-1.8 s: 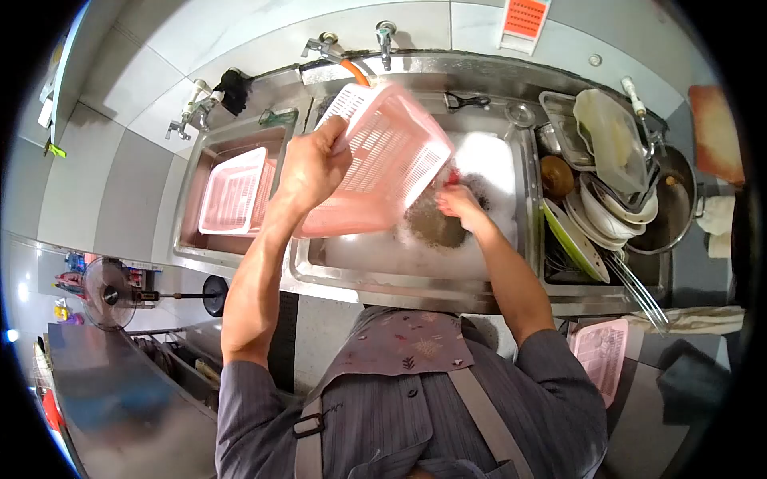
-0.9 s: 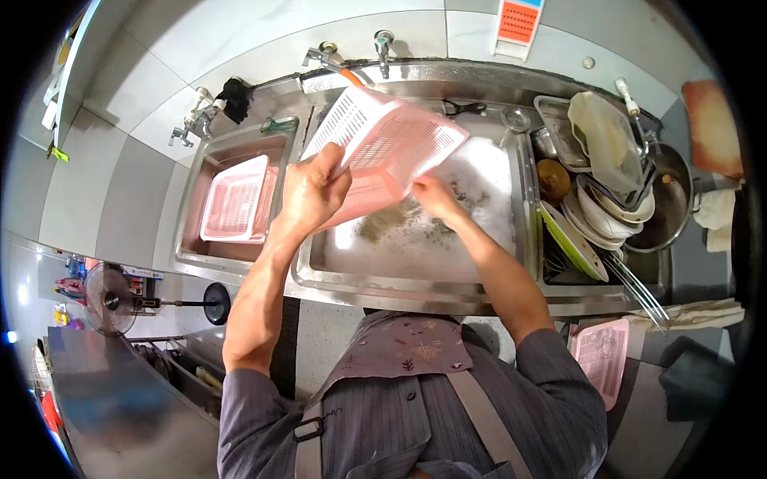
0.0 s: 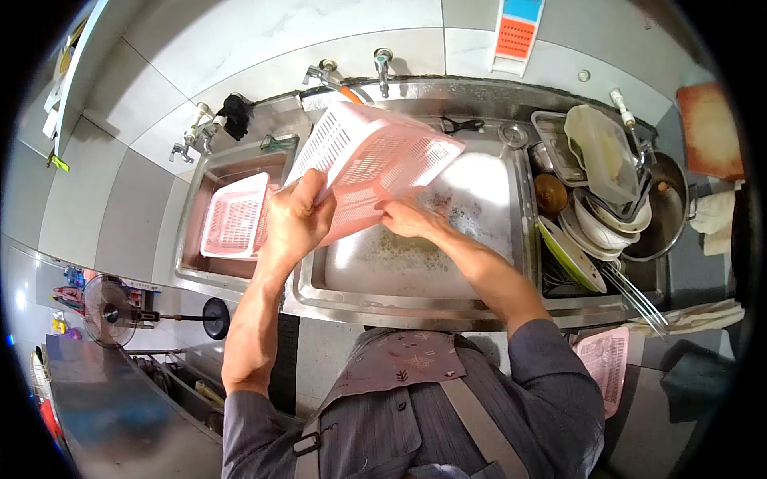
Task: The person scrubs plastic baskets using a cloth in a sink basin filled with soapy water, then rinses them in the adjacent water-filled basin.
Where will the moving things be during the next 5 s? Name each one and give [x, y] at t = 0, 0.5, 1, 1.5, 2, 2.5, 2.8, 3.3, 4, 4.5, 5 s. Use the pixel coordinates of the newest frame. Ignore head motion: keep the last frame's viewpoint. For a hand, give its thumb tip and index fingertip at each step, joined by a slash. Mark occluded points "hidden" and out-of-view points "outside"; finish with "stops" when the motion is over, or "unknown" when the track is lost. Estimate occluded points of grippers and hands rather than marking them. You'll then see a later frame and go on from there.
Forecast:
large pink plastic basket: [369, 165] [358, 160] [339, 187] [247, 206] [221, 207] [238, 222] [247, 219] [239, 219] [236, 213] [237, 217] [219, 214]
red cloth: [383, 208] [432, 220] [425, 220] [419, 221] [412, 221] stops
left hand: [327, 188]/[318, 191] [318, 193]/[310, 196] [303, 229]/[298, 231] [201, 213]/[201, 211] [202, 225]/[190, 214] [212, 233]/[202, 217] [228, 237]/[228, 232] [213, 232]/[214, 233] [224, 235]/[215, 230] [206, 223]/[194, 216] [205, 230]/[205, 230]
right hand: [389, 219]/[387, 216] [423, 247]/[416, 230] [441, 189]/[439, 184] [322, 205]/[325, 210] [246, 202]/[259, 201] [267, 240]/[283, 220] [257, 217]/[271, 212] [269, 219]/[277, 203] [249, 205]/[265, 188] [285, 225]/[297, 213] [228, 181]/[236, 189]

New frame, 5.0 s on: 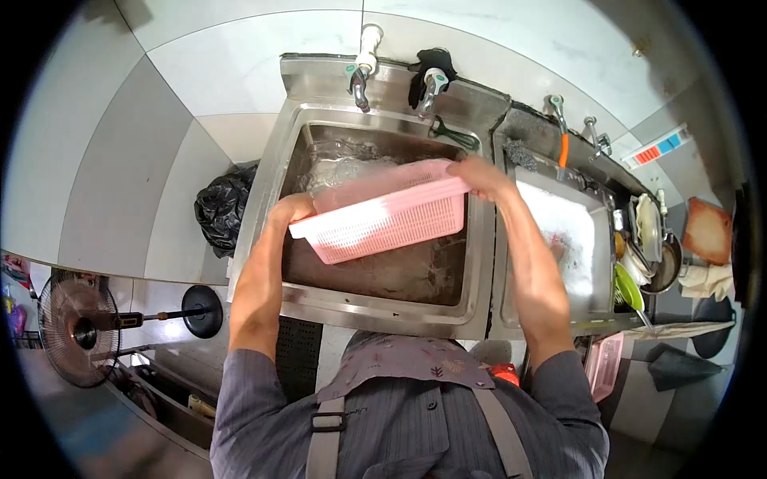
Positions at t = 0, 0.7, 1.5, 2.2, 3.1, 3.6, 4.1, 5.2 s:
large pink plastic basket: [383, 206] [373, 207] [377, 206] [369, 201] [369, 202] [373, 201] [412, 203] [509, 214]
left hand: [318, 220]/[307, 218] [309, 213]/[297, 208] [313, 208]/[313, 215] [309, 214]/[295, 205] [314, 219]/[289, 192] [303, 214]/[288, 190] [353, 255]/[356, 255] [448, 249]/[453, 242]
right hand: [449, 172]/[459, 188] [435, 239]/[451, 213] [441, 192]/[448, 205] [427, 235]/[447, 218] [426, 233]/[445, 216] [430, 224]/[444, 219] [467, 153]/[483, 158] [562, 303]/[599, 243]

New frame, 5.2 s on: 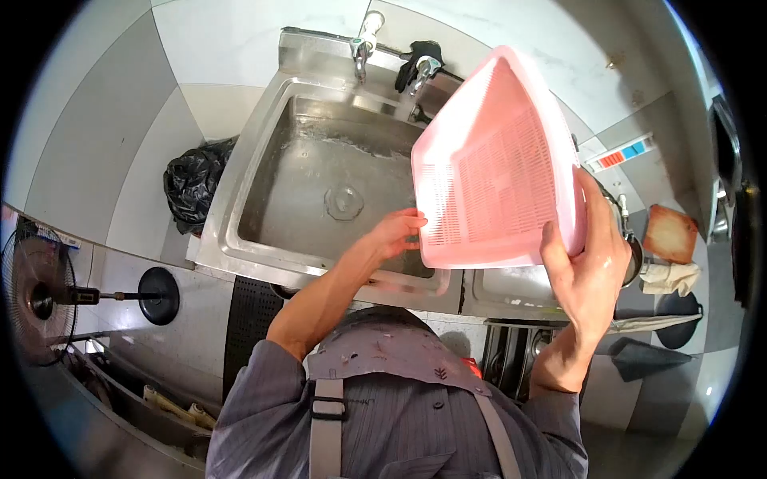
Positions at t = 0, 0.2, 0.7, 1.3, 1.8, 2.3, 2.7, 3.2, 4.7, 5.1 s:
large pink plastic basket: [494, 174] [490, 173] [498, 176] [500, 173] [510, 190] [511, 203] stops
left hand: [426, 218]/[430, 214] [427, 215]/[429, 208] [429, 212]/[420, 200] [409, 190]/[402, 175] [411, 196]/[415, 180] [341, 180]/[332, 172] [373, 182]/[375, 182] [393, 202]/[389, 196] [402, 183]/[397, 182] [416, 200]/[411, 205]
right hand: [557, 225]/[582, 171] [571, 242]/[594, 195] [596, 250]/[605, 224] [575, 236]/[586, 225] [565, 242]/[570, 234] [546, 265]/[548, 261] [544, 270]/[546, 265] stops

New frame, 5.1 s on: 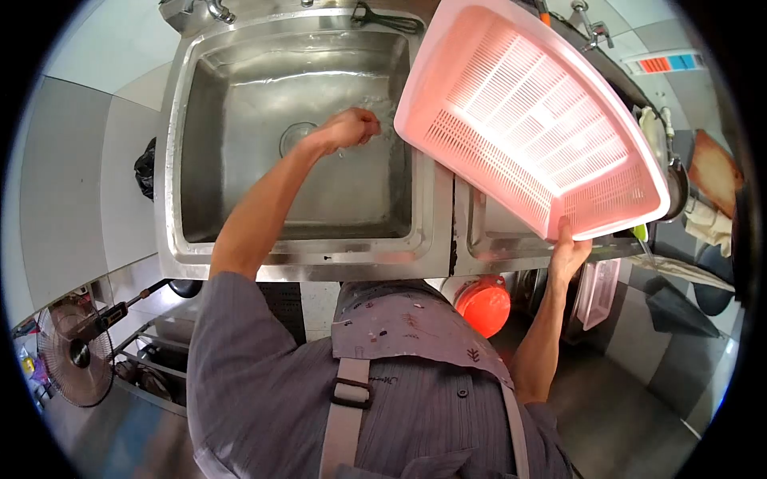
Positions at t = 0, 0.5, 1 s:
large pink plastic basket: [527, 120] [513, 108] [487, 109]
left hand: [379, 130]/[375, 136] [268, 118]/[276, 126] [236, 154]/[251, 158]
right hand: [567, 220]/[571, 213] [588, 194]/[596, 186] [595, 173]/[602, 162]

